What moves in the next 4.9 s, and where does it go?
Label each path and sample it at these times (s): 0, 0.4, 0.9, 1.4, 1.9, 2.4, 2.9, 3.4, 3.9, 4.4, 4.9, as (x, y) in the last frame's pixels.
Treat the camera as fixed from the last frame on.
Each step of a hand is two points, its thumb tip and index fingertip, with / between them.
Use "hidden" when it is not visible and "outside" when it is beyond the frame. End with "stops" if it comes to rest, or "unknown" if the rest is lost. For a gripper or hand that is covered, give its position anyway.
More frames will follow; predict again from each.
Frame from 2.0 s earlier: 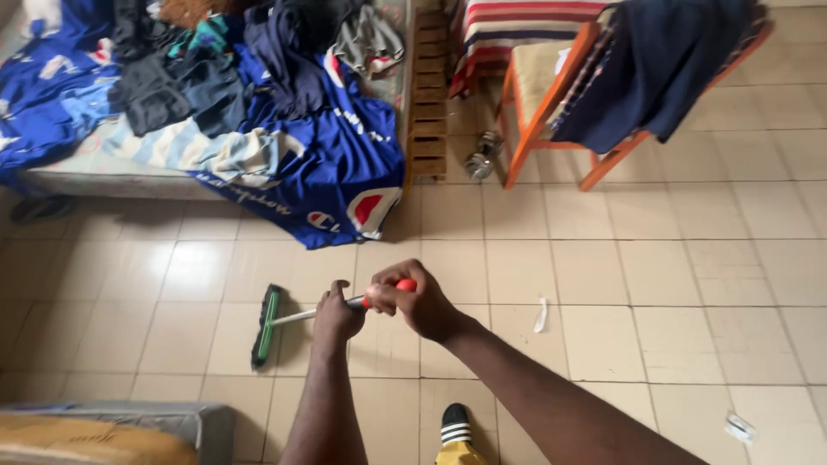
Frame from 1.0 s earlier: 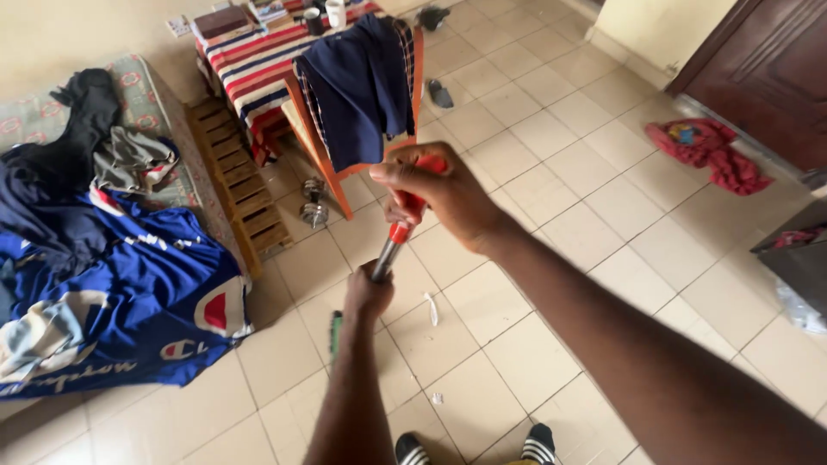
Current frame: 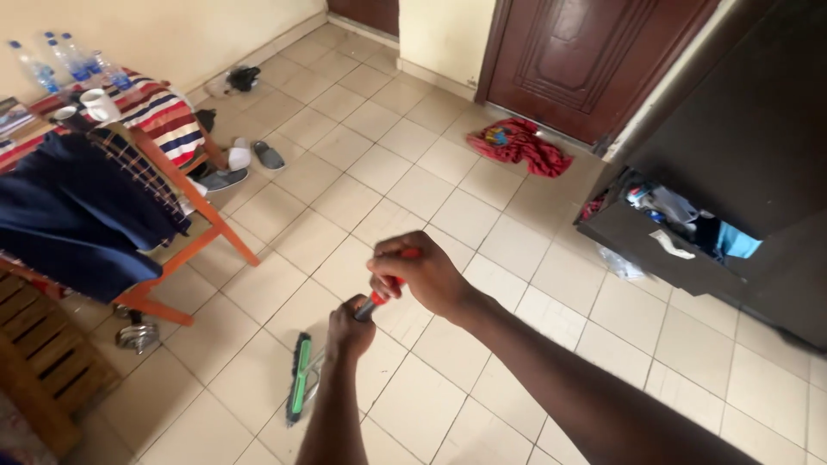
green broom with red-tipped metal handle: (362, 313) (214, 325) (197, 291) (225, 185) (85, 323) (189, 296) (278, 162) (219, 292) (226, 364) (103, 326) outside
left hand: (361, 313)/(368, 303) (236, 330)/(243, 321) (263, 269)/(261, 263) (269, 199)/(265, 222) (141, 326)/(137, 347) (234, 267)/(236, 264) (287, 190)/(288, 192) (227, 306)/(218, 308) (230, 319)/(231, 311) (149, 317)/(161, 322) outside
right hand: (374, 266)/(401, 283) (183, 275)/(215, 289) (224, 193)/(237, 201) (155, 102)/(185, 118) (23, 261)/(62, 264) (182, 183)/(202, 189) (247, 91)/(276, 98) (202, 240)/(232, 237) (197, 252)/(208, 253) outside outside

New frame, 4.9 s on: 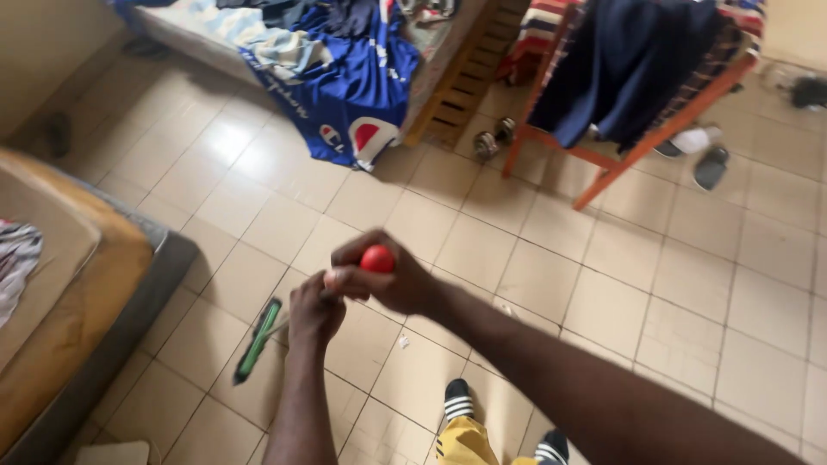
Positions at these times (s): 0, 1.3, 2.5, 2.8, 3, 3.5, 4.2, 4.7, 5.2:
green broom with red-tipped metal handle: (284, 324) (686, 385) (643, 329) (676, 320) (624, 315) (507, 355) outside outside outside
left hand: (333, 289)/(344, 286) (631, 324)/(615, 310) (616, 318)/(614, 303) (645, 305)/(647, 294) (595, 298)/(599, 299) (520, 317)/(507, 301) (782, 295)/(791, 291) outside (760, 355)/(737, 336)
right hand: (329, 279)/(361, 296) outside outside (804, 269)/outside (711, 265)/(744, 311) (655, 330)/(670, 356) outside outside outside

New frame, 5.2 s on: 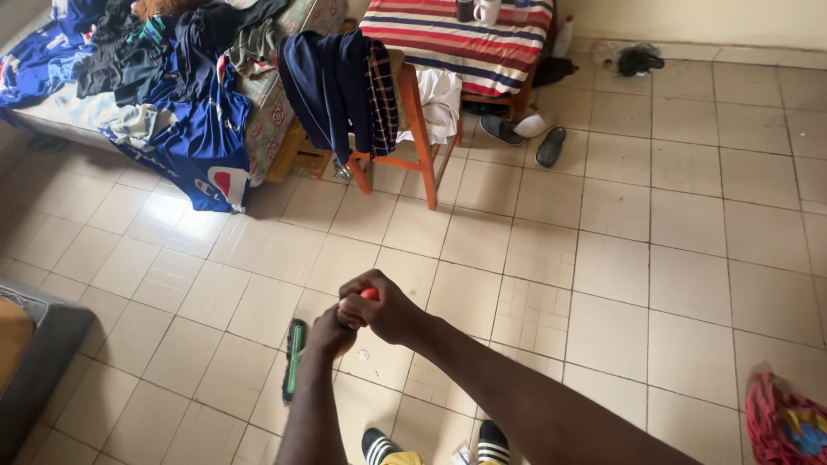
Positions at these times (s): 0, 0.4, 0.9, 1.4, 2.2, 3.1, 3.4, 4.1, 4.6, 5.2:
green broom with red-tipped metal handle: (340, 318) (400, 300) (277, 324) outside (116, 448) outside outside outside outside outside
left hand: (354, 323)/(354, 310) (418, 300)/(413, 295) (321, 301)/(321, 313) (124, 433)/(115, 433) (209, 401)/(212, 391) (242, 445)/(233, 434) (375, 380)/(370, 366) outside/(369, 463) outside (471, 416)/(475, 408)
right hand: (347, 307)/(368, 315) (412, 256)/(437, 272) (125, 288)/(195, 313) outside outside outside (327, 422)/(363, 439) outside outside outside

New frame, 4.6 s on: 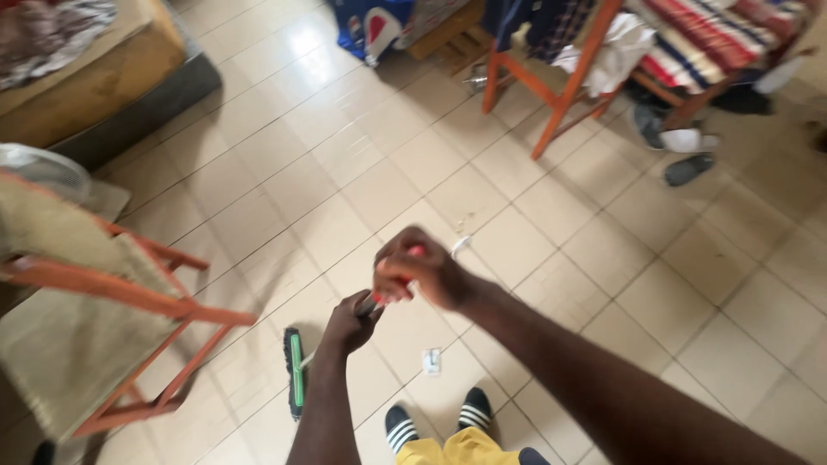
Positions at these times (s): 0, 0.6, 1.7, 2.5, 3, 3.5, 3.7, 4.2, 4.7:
green broom with red-tipped metal handle: (362, 307) (520, 249) outside outside outside outside outside outside outside
left hand: (382, 309)/(378, 299) (519, 257)/(523, 257) (263, 425)/(260, 420) outside outside outside outside outside outside
right hand: (388, 266)/(409, 280) (565, 168)/(600, 214) (183, 459)/outside outside outside outside outside unknown

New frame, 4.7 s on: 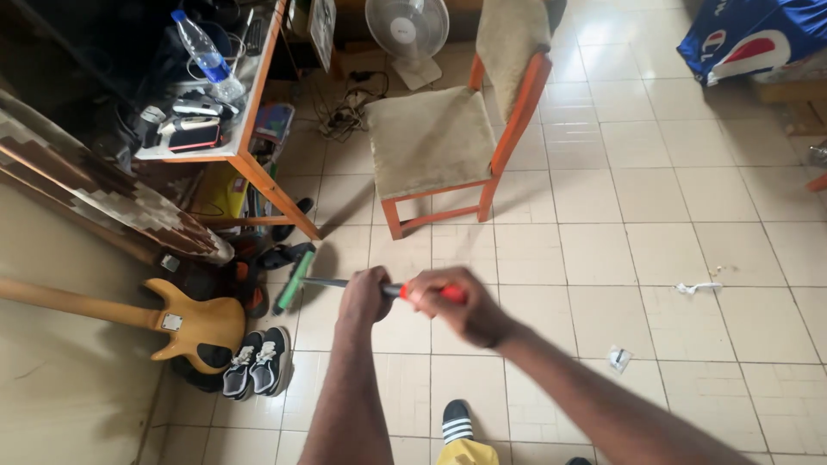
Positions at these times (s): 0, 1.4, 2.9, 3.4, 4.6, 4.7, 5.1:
green broom with red-tipped metal handle: (344, 283) (364, 201) (519, 278) outside (809, 230) (814, 212) (639, 169)
left hand: (386, 294)/(388, 288) (408, 233)/(402, 220) (548, 276)/(543, 259) (799, 273)/(791, 273) (757, 255)/(769, 247) (760, 240)/(771, 239) (617, 194)/(613, 197)
right hand: (420, 297)/(414, 308) (409, 197)/(415, 213) (632, 245)/(631, 255) outside outside outside (771, 26)/(769, 87)

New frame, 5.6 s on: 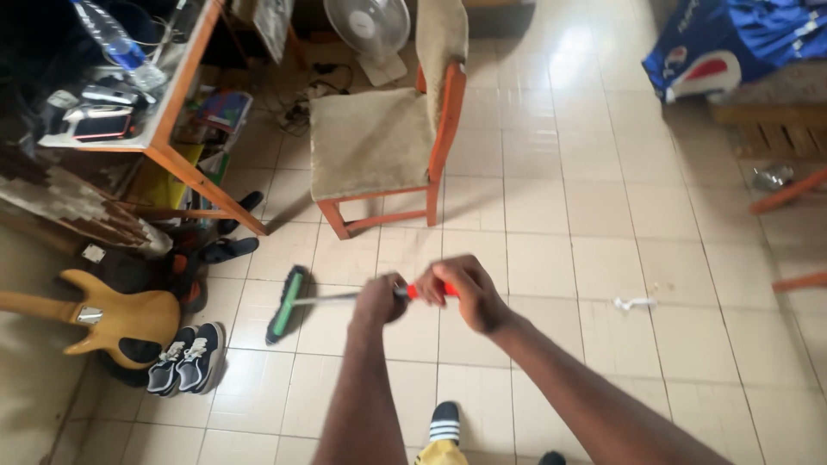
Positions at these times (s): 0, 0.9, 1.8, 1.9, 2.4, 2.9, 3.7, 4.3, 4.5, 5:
green broom with red-tipped metal handle: (353, 297) (584, 407) outside (324, 455) outside outside (417, 351) (437, 394) (554, 404) outside
left hand: (406, 293)/(404, 287) (613, 317)/(607, 328) (389, 376)/(386, 372) (400, 363)/(402, 360) (239, 424)/(247, 431) (247, 460)/(250, 455) (450, 310)/(438, 328) (485, 357)/(481, 346) (605, 378)/(601, 368) outside
right hand: (445, 264)/(448, 299) outside (388, 378)/(414, 423) (384, 338)/(409, 386) outside outside (363, 309)/(420, 368) (575, 378)/(591, 424) (814, 396)/(822, 454) outside

